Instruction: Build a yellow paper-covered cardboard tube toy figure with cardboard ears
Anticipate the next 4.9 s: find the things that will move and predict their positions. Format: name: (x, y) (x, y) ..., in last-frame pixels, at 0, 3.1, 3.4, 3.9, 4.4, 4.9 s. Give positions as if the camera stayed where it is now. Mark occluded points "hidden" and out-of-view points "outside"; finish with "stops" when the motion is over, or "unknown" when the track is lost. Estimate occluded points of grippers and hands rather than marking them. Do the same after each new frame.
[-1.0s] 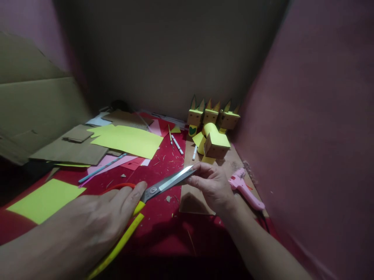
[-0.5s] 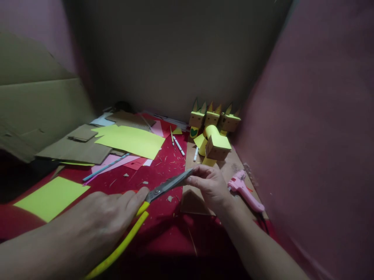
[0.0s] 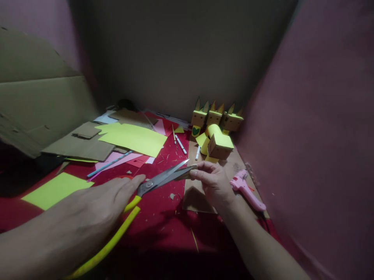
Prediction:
yellow-handled scissors: (142, 192) hidden hidden hidden hidden (168, 168)
small cardboard ear piece: (188, 170) (186, 171) (185, 172) (185, 173) (183, 173) (181, 174)

